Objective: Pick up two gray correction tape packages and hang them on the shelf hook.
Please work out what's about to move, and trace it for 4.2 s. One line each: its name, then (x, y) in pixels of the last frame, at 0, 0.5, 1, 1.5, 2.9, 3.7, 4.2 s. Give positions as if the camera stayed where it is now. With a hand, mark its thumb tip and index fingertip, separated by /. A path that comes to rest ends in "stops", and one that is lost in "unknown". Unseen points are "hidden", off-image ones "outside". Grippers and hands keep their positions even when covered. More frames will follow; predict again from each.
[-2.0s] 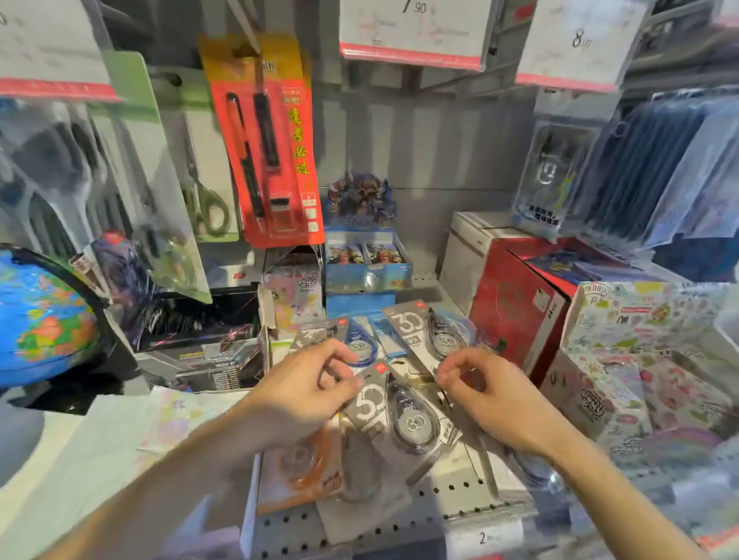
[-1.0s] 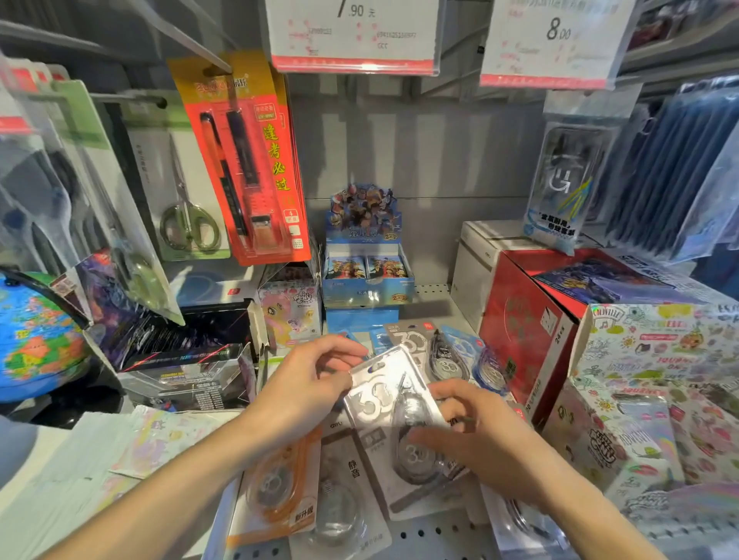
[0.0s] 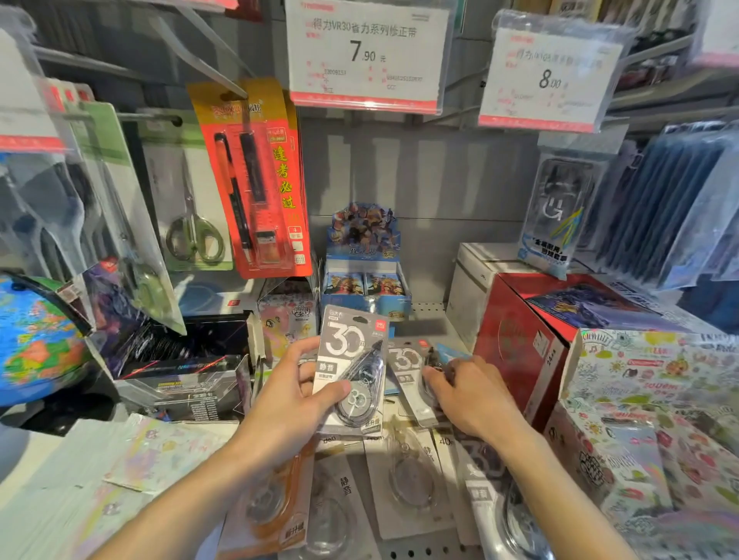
gray correction tape package: (351, 372) (344, 361) (349, 312) (608, 288) outside (717, 93) (628, 121)
gray correction tape package: (418, 379) (410, 381) (442, 326) (721, 294) outside (645, 186) (527, 178)
left hand: (346, 384)/(331, 341) (340, 380)/(323, 336) (341, 334)/(329, 287) (576, 321)/(550, 251) outside (636, 149)/(611, 50) (560, 167)/(558, 78)
right hand: (427, 367)/(448, 387) (396, 380)/(424, 357) (439, 324)/(457, 304) (729, 297)/(719, 263) outside (658, 175)/(673, 137) (544, 170)/(549, 165)

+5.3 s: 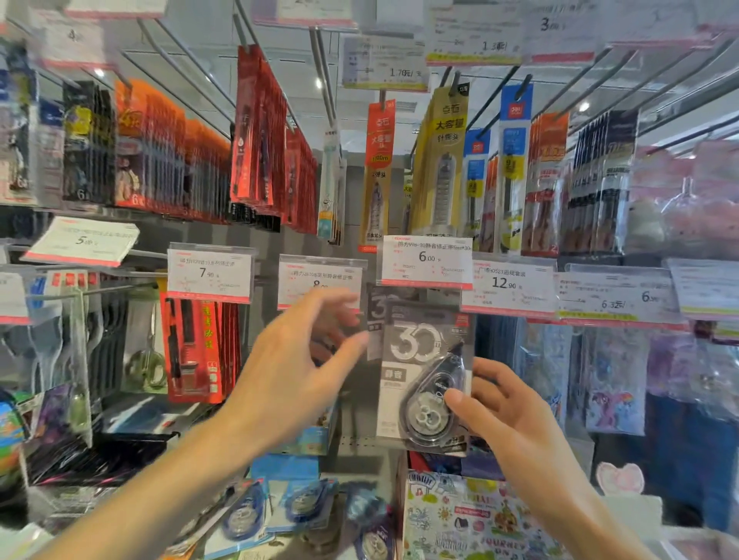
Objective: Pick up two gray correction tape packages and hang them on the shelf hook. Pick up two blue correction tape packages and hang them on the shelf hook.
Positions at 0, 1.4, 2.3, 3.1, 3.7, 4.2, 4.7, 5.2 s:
gray correction tape package: (425, 376) (414, 352) (392, 333) (390, 327) stops
gray correction tape package: hidden hidden hidden hidden hidden (181, 508) (208, 520) (209, 526)
left hand: (367, 336)/(363, 299) (358, 328)/(358, 318) (368, 341)/(361, 308) (311, 455)/(314, 434) (150, 478)/(159, 458) (183, 500)/(196, 479) (192, 512)/(223, 483) (206, 516)/(222, 476)
right hand: (452, 396)/(448, 362) (439, 359)/(451, 331) (405, 345)/(415, 311) (475, 467)/(468, 456) (315, 510)/(311, 499) (286, 501)/(278, 502) (233, 513)/(229, 526) (225, 513)/(248, 505)

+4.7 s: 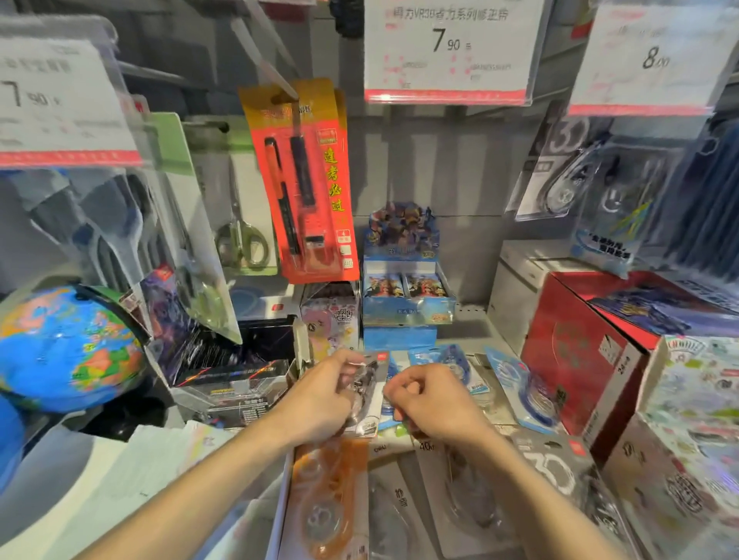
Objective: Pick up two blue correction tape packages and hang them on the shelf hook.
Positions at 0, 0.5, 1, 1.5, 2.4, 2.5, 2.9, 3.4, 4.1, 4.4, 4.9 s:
gray correction tape package: (364, 395) (371, 401) (378, 374) (434, 397) (435, 403) (427, 398) (382, 377) (360, 344) (520, 293) (733, 233) outside
gray correction tape package: (572, 491) (572, 491) (572, 491) (572, 491) (508, 442) (489, 429) (437, 406) (431, 379) (665, 280) outside outside
left hand: (346, 390)/(364, 360) (369, 393)/(370, 355) (385, 381)/(363, 347) (440, 405)/(419, 367) (453, 410)/(430, 373) (445, 405)/(424, 370) (406, 390)/(389, 354) (370, 361)/(357, 327) (531, 311)/(513, 267) (712, 258)/(727, 184) outside
right hand: (389, 387)/(387, 398) (383, 388)/(398, 378) (412, 378)/(410, 354) (501, 401)/(495, 387) (502, 446)/(524, 378) (480, 433)/(499, 370) (425, 408)/(439, 349) (447, 401)/(454, 376) (709, 302)/(697, 268) outside outside

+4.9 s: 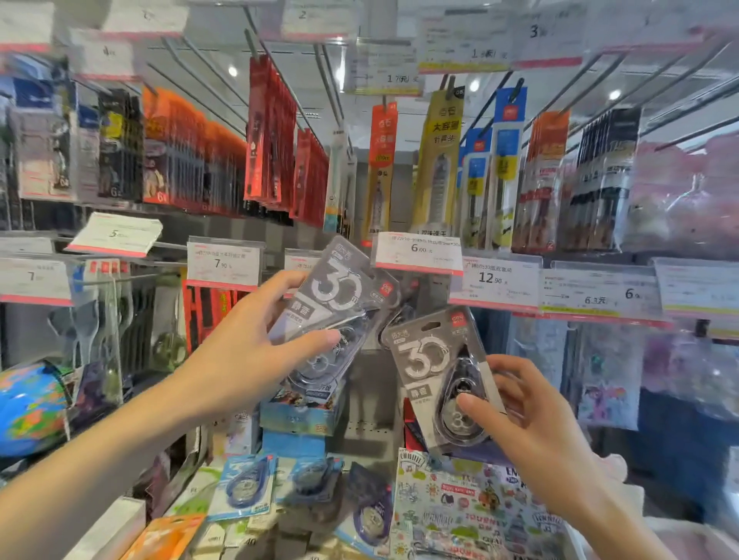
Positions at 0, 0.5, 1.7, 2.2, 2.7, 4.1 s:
gray correction tape package: (335, 318) (329, 294) (317, 316) (363, 347) (403, 363) (401, 336)
gray correction tape package: (446, 380) (403, 343) (384, 323) hidden hidden hidden
left hand: (339, 333)/(335, 282) (335, 311)/(331, 259) (320, 325)/(307, 296) (356, 347)/(355, 320) (355, 337)/(352, 312) (371, 262)/(375, 256)
right hand: (462, 401)/(475, 366) (429, 362)/(447, 332) (399, 325)/(418, 311) (407, 368)/(403, 352) (424, 382)/(432, 351) (424, 347)/(440, 307)

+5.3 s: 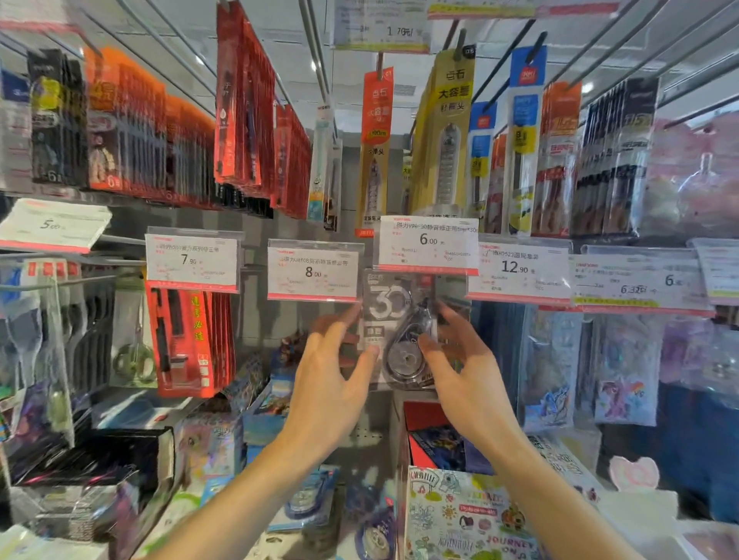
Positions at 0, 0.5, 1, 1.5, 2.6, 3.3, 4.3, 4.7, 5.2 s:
gray correction tape package: (398, 330) (392, 321) stops
blue correction tape package: hidden hidden hidden hidden (236, 515) (243, 519) (220, 449) (191, 418) (308, 409)
blue correction tape package: (307, 494) (307, 494) (307, 494) (307, 494) (295, 499) (293, 503) (280, 442) (274, 420) (418, 428)
left hand: (376, 342)/(362, 294) (370, 332)/(362, 294) (366, 370)/(364, 355) (262, 464)/(270, 438) (234, 507)/(214, 508) (241, 519)/(231, 477) (217, 462)/(220, 418) (189, 437)/(198, 382) (314, 429)/(313, 363)
right hand: (425, 333)/(436, 298) (407, 329)/(419, 303) (490, 383)/(481, 378) (425, 476)/(413, 475) (290, 493)/(312, 477) (281, 526)/(321, 462) (284, 466)/(305, 425) (289, 443)/(309, 395) (432, 453)/(442, 397)

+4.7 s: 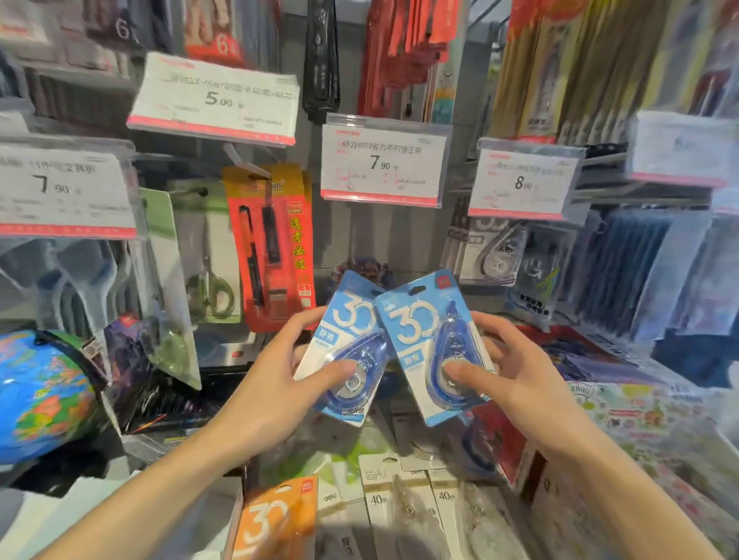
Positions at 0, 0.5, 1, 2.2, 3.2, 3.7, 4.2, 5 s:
blue correction tape package: (349, 349) (517, 331) (627, 299) (627, 205) (566, 232) (572, 277) (629, 286) (619, 258)
blue correction tape package: (436, 346) (638, 344) outside (682, 270) (529, 245) (660, 205) (660, 205) hidden
white 6.00 price tag: (684, 148) (684, 148) (684, 148) (684, 148) (684, 148) (684, 148) (684, 148) (701, 139)
left hand: (355, 368)/(340, 312) (532, 352)/(505, 286) (625, 321)/(623, 243) (643, 235)/(606, 136) (580, 264)/(525, 227) (592, 297)/(529, 273) (598, 242)/(598, 213) (661, 146)/(672, 134)
right hand: (448, 367)/(456, 320) (637, 367)/(626, 316) outside/(713, 299) (638, 282)/(670, 235) (528, 254)/(530, 241) (609, 291)/(586, 282) (669, 310)/(646, 270) (650, 282)/(644, 242)

